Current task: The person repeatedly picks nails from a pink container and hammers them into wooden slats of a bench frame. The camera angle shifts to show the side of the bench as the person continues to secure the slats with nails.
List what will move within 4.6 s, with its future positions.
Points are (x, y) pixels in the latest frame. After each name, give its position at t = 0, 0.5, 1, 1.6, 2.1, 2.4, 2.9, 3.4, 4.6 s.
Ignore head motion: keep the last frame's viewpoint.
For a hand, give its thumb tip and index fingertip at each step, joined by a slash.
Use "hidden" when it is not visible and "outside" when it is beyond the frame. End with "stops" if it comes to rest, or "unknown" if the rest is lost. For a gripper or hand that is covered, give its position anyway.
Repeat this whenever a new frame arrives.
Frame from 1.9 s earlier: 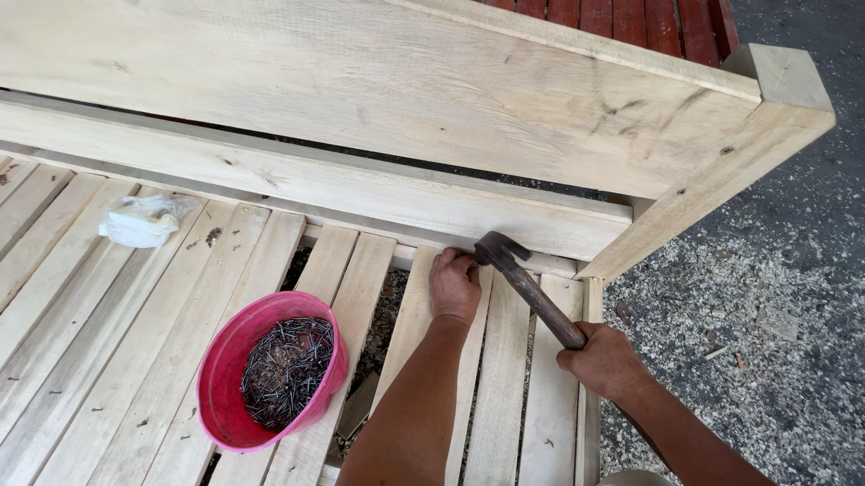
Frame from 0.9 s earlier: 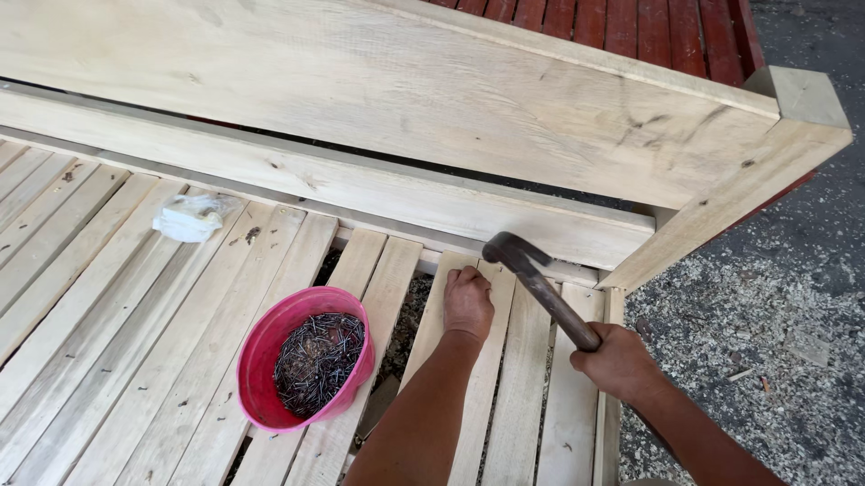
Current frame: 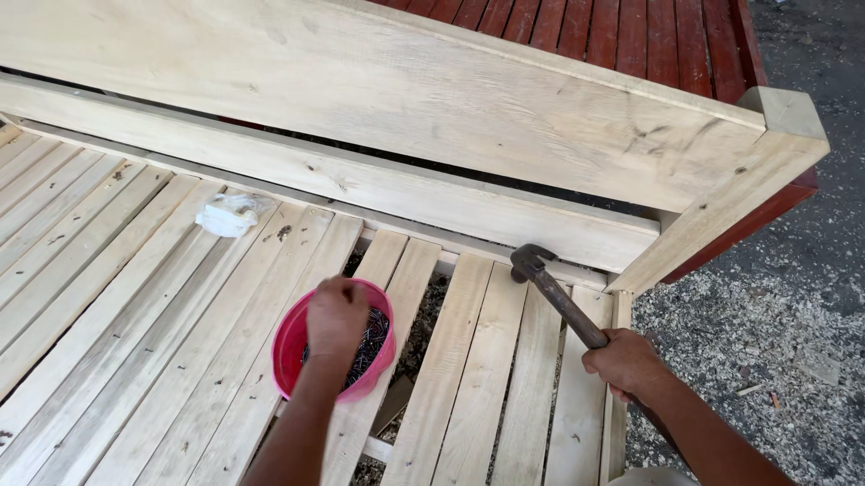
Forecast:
claw hammer: (568, 308) (559, 316) (559, 317) (567, 313) (557, 318) (558, 321) (559, 326) (549, 313) (536, 305)
small metal nail: hidden hidden (361, 325) (358, 303) (355, 280) (469, 264) (479, 265) (483, 268) hidden
left hand: (361, 287)/(355, 292) (376, 338)/(373, 330) (362, 324)/(367, 310) (350, 344)/(360, 337) (359, 294)/(359, 278) (472, 262)/(471, 260) (479, 263)/(480, 258) (481, 266)/(482, 263) (474, 290)/(478, 288)
right hand: (588, 364)/(588, 360) (590, 375)/(594, 374) (592, 375)/(596, 374) (596, 372)/(599, 364) (588, 376)/(591, 371) (589, 383)/(594, 385) (589, 387)/(595, 390) (569, 371)/(575, 363) (550, 354)/(555, 347)

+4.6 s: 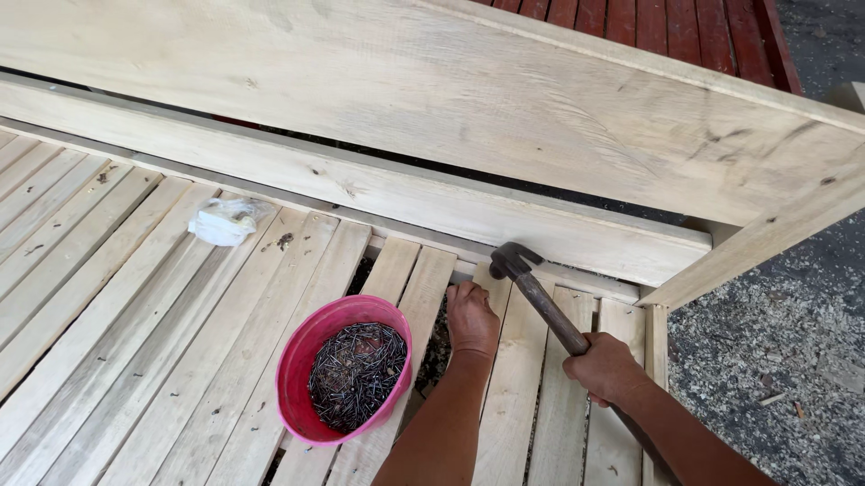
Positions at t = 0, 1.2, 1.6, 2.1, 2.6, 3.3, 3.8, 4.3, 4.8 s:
claw hammer: (551, 313) (548, 316) (546, 321) (548, 324) (547, 324) (520, 315) (527, 315) (529, 321) (516, 315)
pink plastic container of nails: (345, 370) (345, 370) (345, 370) (345, 370) (352, 351) (275, 331) stops
small metal nail: hidden hidden hidden (351, 303) hidden hidden (432, 254) (440, 254) (447, 256)
left hand: (485, 297)/(489, 295) (401, 292)/(401, 290) (388, 332)/(385, 322) (352, 302)/(350, 299) (325, 315)/(316, 315) (262, 275)/(262, 270) (433, 247)/(432, 241) (442, 252)/(442, 248) (446, 258)/(446, 253)
right hand: (568, 365)/(573, 357) (575, 364)/(577, 356) (574, 374)/(575, 364) (576, 376)/(577, 366) (573, 376)/(577, 372) (538, 373)/(543, 369) (543, 371)/(551, 374) (548, 376)/(553, 376) (532, 367)/(539, 361)

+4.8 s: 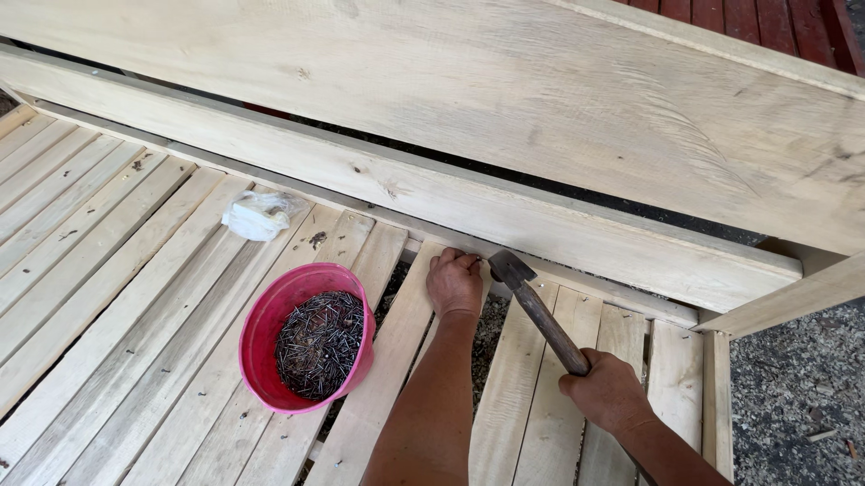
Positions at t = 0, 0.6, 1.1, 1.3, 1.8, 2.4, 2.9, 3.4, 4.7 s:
claw hammer: (550, 328) (541, 308) (528, 303) (530, 297) (530, 299) (524, 312) (530, 322) stops
small metal nail: (478, 262) (474, 264) (464, 259) (460, 257) hidden hidden hidden hidden hidden
left hand: (477, 264)/(478, 259) (473, 267)/(471, 258) (470, 290)/(476, 284) (471, 290)/(477, 287) (473, 292)/(478, 287) (468, 294)/(475, 282) (350, 284)/(350, 280) (345, 317)/(346, 307) (332, 331)/(341, 309)
right hand: (566, 384)/(573, 378) (555, 363)/(563, 352) (546, 354)/(550, 352) (547, 351)/(552, 344) (546, 351)/(552, 345) (543, 368)/(549, 367) (549, 379)/(553, 380) (548, 378)/(552, 377) (550, 382)/(556, 384)

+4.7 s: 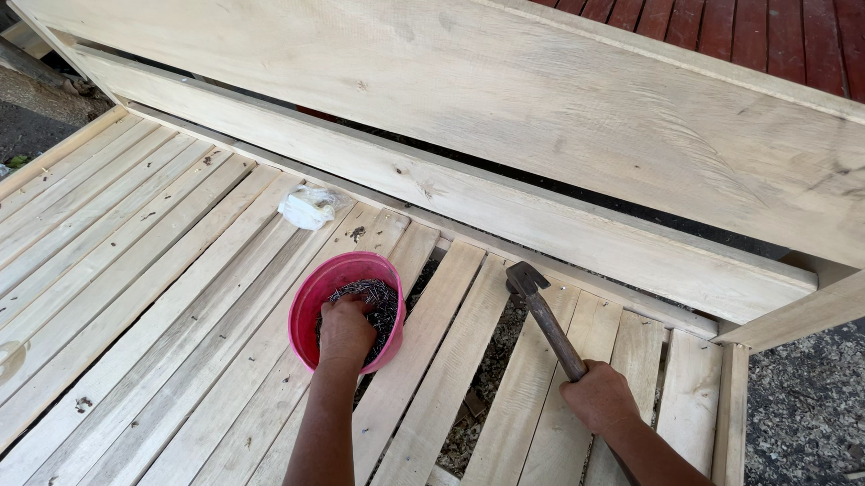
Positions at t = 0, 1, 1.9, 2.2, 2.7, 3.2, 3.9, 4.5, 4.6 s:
claw hammer: (553, 331) (554, 333) (552, 336) (556, 337) (559, 342) (555, 340) (527, 294) (521, 291) (527, 287)
small metal nail: hidden (358, 302) (469, 276) (458, 257) (465, 251) (470, 254) (462, 252) (455, 251) hidden
left hand: (364, 322)/(374, 302) (349, 303)/(353, 298) (470, 274)/(472, 266) (466, 249)/(466, 243) (469, 245)/(464, 241) (472, 251)/(471, 247) (465, 268)/(466, 263) stops
right hand: (569, 388)/(576, 392) (570, 390)/(576, 391) (568, 392)/(574, 396) (572, 393)/(577, 398) (576, 398)/(584, 403) (572, 394)/(578, 388) (542, 340)/(550, 332) (525, 348)/(536, 335) (533, 344)/(542, 333)

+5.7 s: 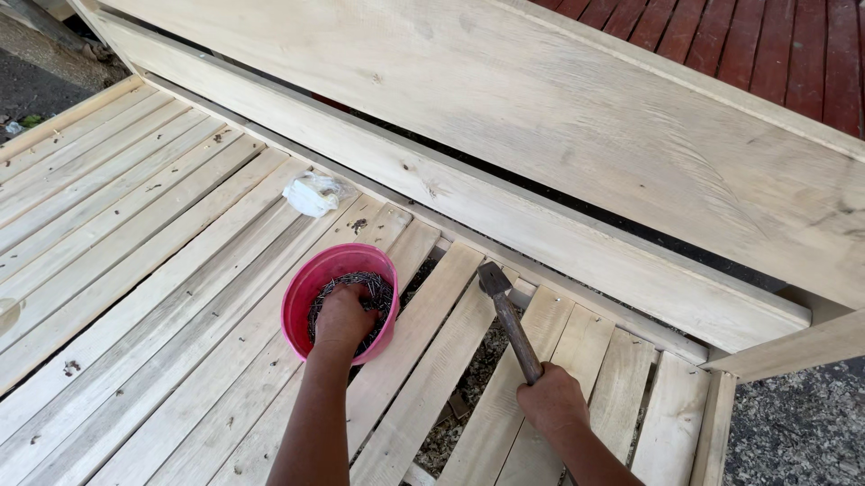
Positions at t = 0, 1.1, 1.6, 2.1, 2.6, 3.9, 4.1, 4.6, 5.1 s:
claw hammer: (518, 337) (518, 336) (522, 340) (533, 351) (531, 312) (516, 294) (520, 296) (504, 321) (499, 322)
small metal nail: hidden (353, 267) (456, 252) (462, 253) (472, 257) hidden hidden hidden hidden
left hand: (375, 316)/(367, 294) (350, 269)/(349, 261) (462, 239)/(462, 235) (463, 247)/(465, 241) (472, 255)/(473, 248) (462, 274)/(468, 271) (461, 272)/(467, 270) (436, 262)/(446, 255) (365, 294)/(366, 288)
right hand: (526, 388)/(533, 387) (527, 386)/(533, 384) (534, 394)/(540, 390) (543, 406)/(550, 398) (534, 370)/(545, 362) (528, 347)/(538, 339) (530, 348)/(538, 338) (519, 374)/(525, 368) (515, 373)/(518, 369)

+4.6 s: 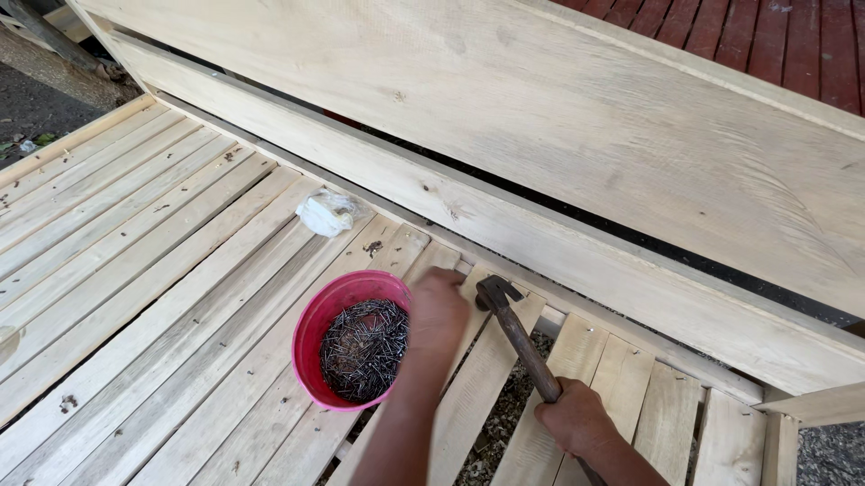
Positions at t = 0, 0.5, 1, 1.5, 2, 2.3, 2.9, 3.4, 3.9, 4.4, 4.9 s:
claw hammer: (524, 347) (519, 348) (519, 346) (517, 347) (522, 347) (522, 347) (521, 346) (526, 350) (528, 337) (494, 286) (496, 293)
pink plastic container of nails: (355, 340) (355, 340) (347, 339) (308, 349) stops
small metal nail: hidden hidden hidden hidden (320, 310) (316, 309) (429, 255) (440, 256) stops
left hand: (453, 285)/(463, 278) (378, 318)/(378, 312) (353, 312)/(329, 302) (329, 321)/(327, 310) (314, 310)/(317, 302) (318, 313)/(317, 297) (431, 249)/(428, 245) (441, 251)/(444, 246) (449, 254)/(451, 251) (447, 254)/(451, 252) (444, 257)/(444, 252)
right hand: (542, 406)/(548, 398) (538, 405)/(541, 400) (538, 405)/(542, 400) (536, 405)/(542, 401) (540, 405)/(544, 402) (539, 406)/(546, 402) (542, 407)/(548, 403) (545, 410)/(552, 402) (540, 397)/(550, 384) (509, 339)/(520, 327) (515, 345)/(523, 335)

